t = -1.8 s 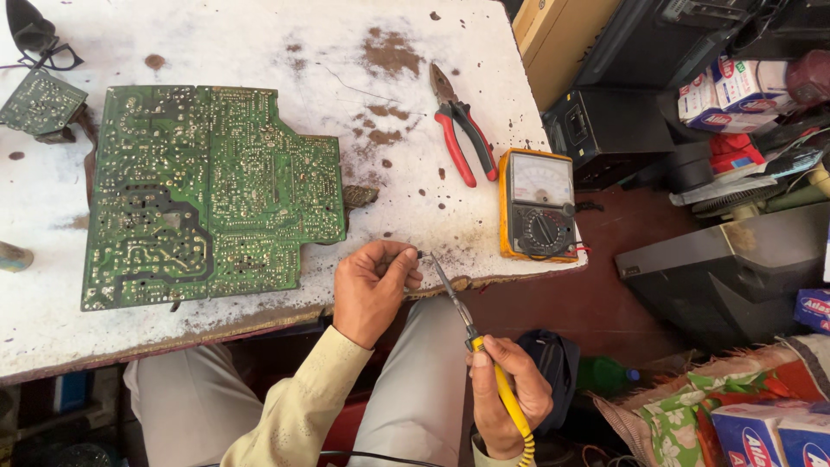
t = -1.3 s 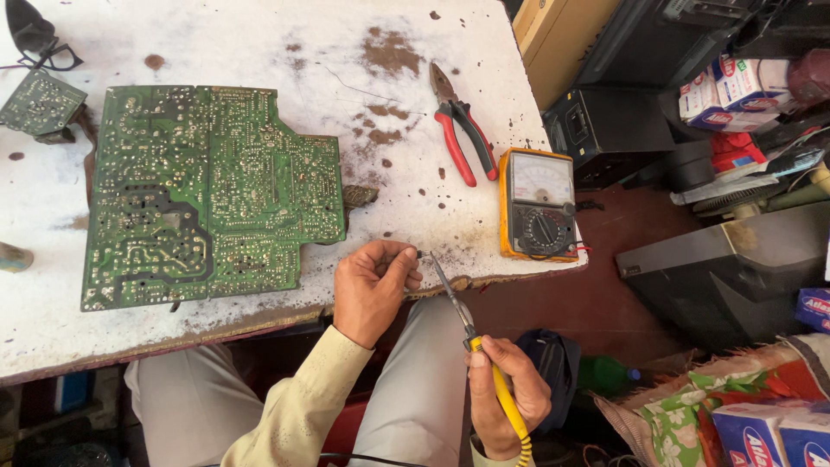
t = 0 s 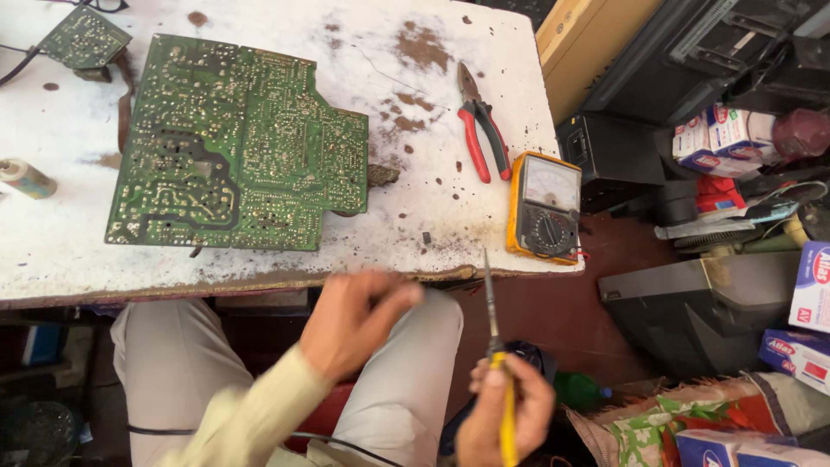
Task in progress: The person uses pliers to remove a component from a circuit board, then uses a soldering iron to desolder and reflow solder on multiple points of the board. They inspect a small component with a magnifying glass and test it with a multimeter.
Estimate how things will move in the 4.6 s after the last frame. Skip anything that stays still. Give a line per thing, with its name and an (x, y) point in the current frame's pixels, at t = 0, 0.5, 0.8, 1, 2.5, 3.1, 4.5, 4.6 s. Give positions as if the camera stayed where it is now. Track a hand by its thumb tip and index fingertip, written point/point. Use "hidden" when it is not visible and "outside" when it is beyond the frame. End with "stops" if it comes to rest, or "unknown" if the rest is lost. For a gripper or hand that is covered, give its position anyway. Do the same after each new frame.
yellow soldering iron: (498, 361) (93, 305) outside outside outside stops
small black electronic component: (427, 237) (427, 237) (427, 237) (427, 237) (447, 263) (430, 258) hidden hidden
black magnifying glass: hidden hidden hidden hidden hidden hidden (211, 341) (209, 382)
left hand: (409, 299)/(400, 301) (59, 368)/(69, 341) outside outside (209, 340)/(201, 322) (139, 310)/(134, 295) (197, 362)/(172, 312) (202, 404)/(185, 360)
right hand: (498, 377)/(511, 360) (157, 396)/(165, 342) (354, 243)/(367, 234) (388, 244)/(401, 232) (414, 259)/(408, 271) (386, 274)/(384, 274) (361, 306)/(356, 303) (291, 360)/(287, 358)

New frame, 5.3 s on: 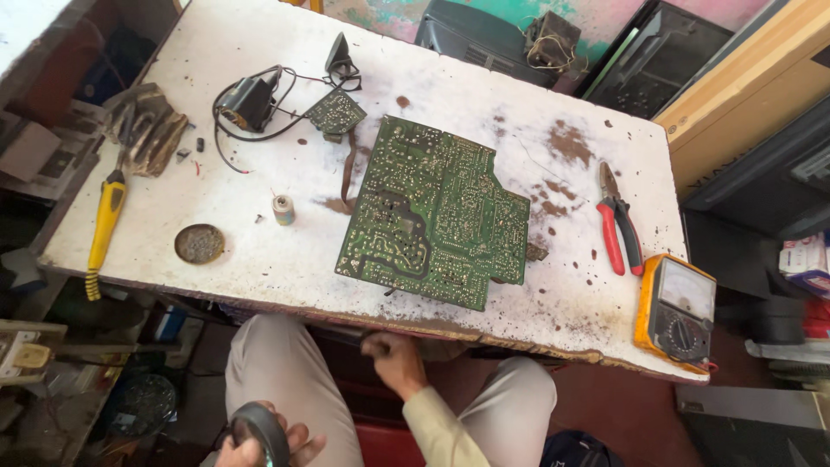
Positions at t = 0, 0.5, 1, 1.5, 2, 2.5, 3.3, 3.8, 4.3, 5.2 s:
black magnifying glass: (259, 441) (375, 439) (536, 388) (630, 396) (651, 396) (649, 399) (644, 401) stops
left hand: (245, 420)/(275, 392) (387, 441)/(399, 410) (542, 436)/(549, 404) (631, 436)/(631, 393) (657, 434)/(654, 386) (655, 438)/(650, 389) (647, 442)/(645, 395) (643, 443)/(644, 394) (643, 438)/(642, 396) (642, 439)/(643, 402)
right hand: (366, 343)/(363, 338) (405, 397)/(398, 389) (568, 341)/(560, 318) (620, 335)/(622, 311) (632, 336)/(629, 307) (633, 335)/(625, 313) (627, 335)/(618, 317) (624, 334)/(618, 316) (621, 339)/(619, 316) (623, 342)/(620, 319)

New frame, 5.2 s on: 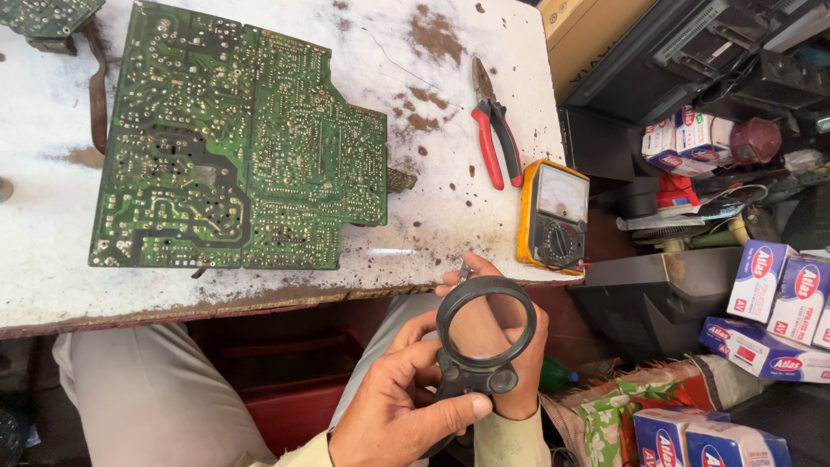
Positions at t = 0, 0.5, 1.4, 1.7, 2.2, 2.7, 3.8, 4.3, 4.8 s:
small black electronic component: (464, 272) (455, 268) hidden hidden (424, 218) stops
black magnifying glass: (481, 359) (347, 361) (282, 373) (235, 374) (36, 354) hidden hidden hidden (18, 272)
yellow analog multimeter: (554, 217) (554, 217) (554, 217) (554, 217) (554, 217) (554, 217) (554, 217) (548, 224) (529, 237)
left hand: (480, 408)/(486, 357) (361, 397)/(365, 350) (297, 407)/(294, 367) (252, 417)/(236, 383) (48, 397)/outside (179, 337)/(146, 301) (481, 360)/(497, 338) (553, 277)/(582, 242) (553, 306)/(574, 268)
right hand: (466, 289)/(468, 258) (471, 268)/(462, 255) (442, 233)/(440, 228) (434, 219)/(437, 212) (466, 255)/(470, 255) (522, 329)/(530, 324) (611, 267)/(611, 265) (492, 355)/(493, 361) (502, 417)/(505, 423)

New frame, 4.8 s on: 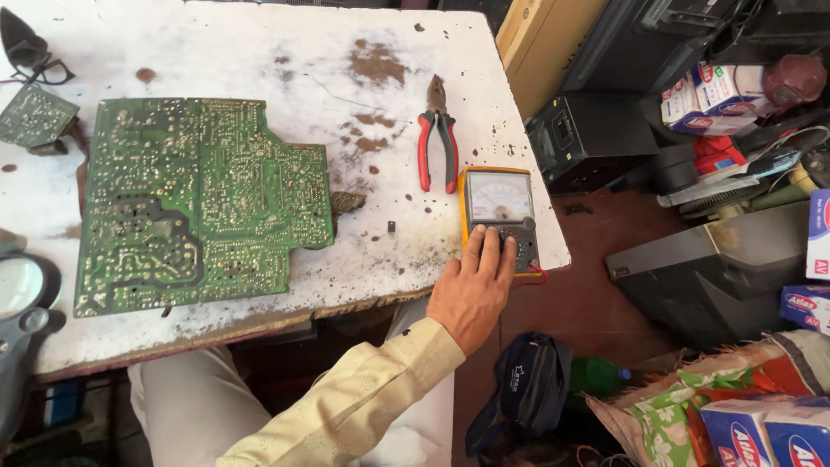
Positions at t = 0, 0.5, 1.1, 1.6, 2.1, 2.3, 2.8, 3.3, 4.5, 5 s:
yellow soldering iron: outside outside outside outside outside (478, 393) (538, 333) (484, 302) hidden hidden
yellow analog multimeter: (499, 221) (469, 211) stops
black test probe with lead: hidden hidden hidden hidden (246, 321) (280, 262) (363, 211) (372, 220) (242, 252) (272, 237)
left hand: (494, 280)/(507, 236) (454, 388)/(468, 349) (295, 292)/(299, 270) (144, 344)/(158, 319) (273, 312)/(260, 294) (297, 260)/(286, 242) (376, 211)/(372, 195) (378, 226)/(381, 204) (261, 253)/(263, 233) (291, 245)/(295, 234)
right hand: (507, 417)/(513, 423) (535, 401)/(545, 398) (98, 417)/(51, 408) outside outside (542, 395)/(493, 370) (577, 347)/(548, 322) (521, 307)/(493, 287) unknown

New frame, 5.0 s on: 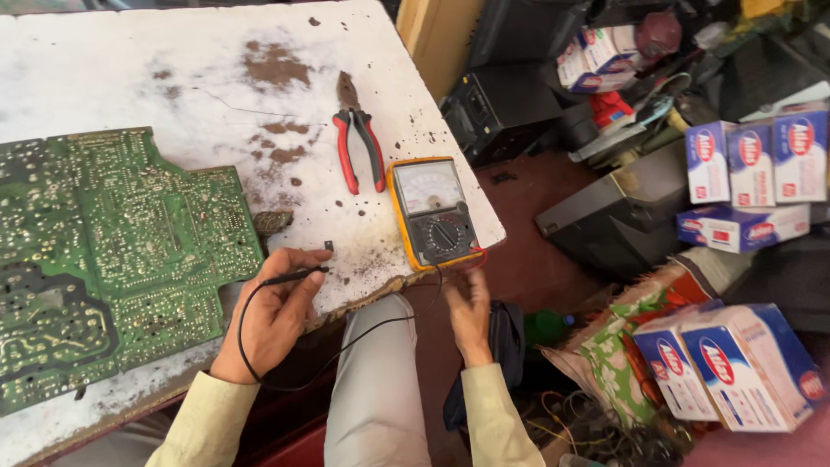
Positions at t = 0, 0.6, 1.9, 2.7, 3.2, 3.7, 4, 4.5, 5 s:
black test probe with lead: (298, 275) (327, 266) (321, 273) (327, 265) (336, 254) (339, 244) stops
red test probe with lead: (475, 263) (500, 348) (502, 204) (561, 249) (412, 252) (414, 251) (412, 250) (405, 251) (398, 252)
left hand: (320, 279)/(319, 267) (347, 267)/(343, 253) (336, 277)/(334, 267) (343, 268)/(341, 253) (339, 257)/(352, 234) (344, 246)/(348, 236) (340, 245)/(346, 237) stops
right hand: (444, 281)/(451, 268) (489, 369)/(497, 375) (463, 236)/(466, 214) (549, 249)/(535, 229) (408, 260)/(406, 245) (408, 250)/(404, 244) (406, 248)/(401, 242) (399, 250)/(395, 242) (390, 249)/(395, 251)

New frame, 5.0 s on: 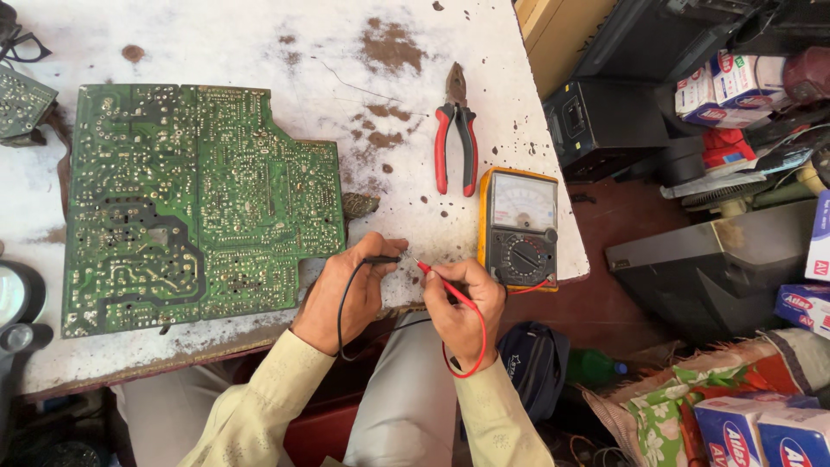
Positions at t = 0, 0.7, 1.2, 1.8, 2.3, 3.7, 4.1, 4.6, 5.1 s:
black test probe with lead: (380, 259) (382, 262) (379, 259) (378, 260) (380, 262) (379, 264) (378, 265) (407, 353) (359, 347)
red test probe with lead: (438, 279) (433, 279) (429, 278) (429, 278) (430, 281) (430, 281) (434, 284) (434, 358) (330, 358)
left hand: (380, 265)/(387, 255) (382, 267)/(388, 258) (380, 264)/(385, 255) (380, 265)/(383, 257) (380, 266)/(384, 258) (378, 269)/(383, 257) (377, 272)/(383, 262) (388, 362)/(398, 347) (357, 351)/(342, 336)
right hand: (431, 274)/(436, 277) (425, 273)/(430, 275) (421, 271)/(425, 272) (421, 272)/(425, 275) (422, 275)/(428, 277) (423, 274)/(428, 277) (429, 279)/(434, 282) (433, 352)/(429, 326) (594, 426)/(561, 372)

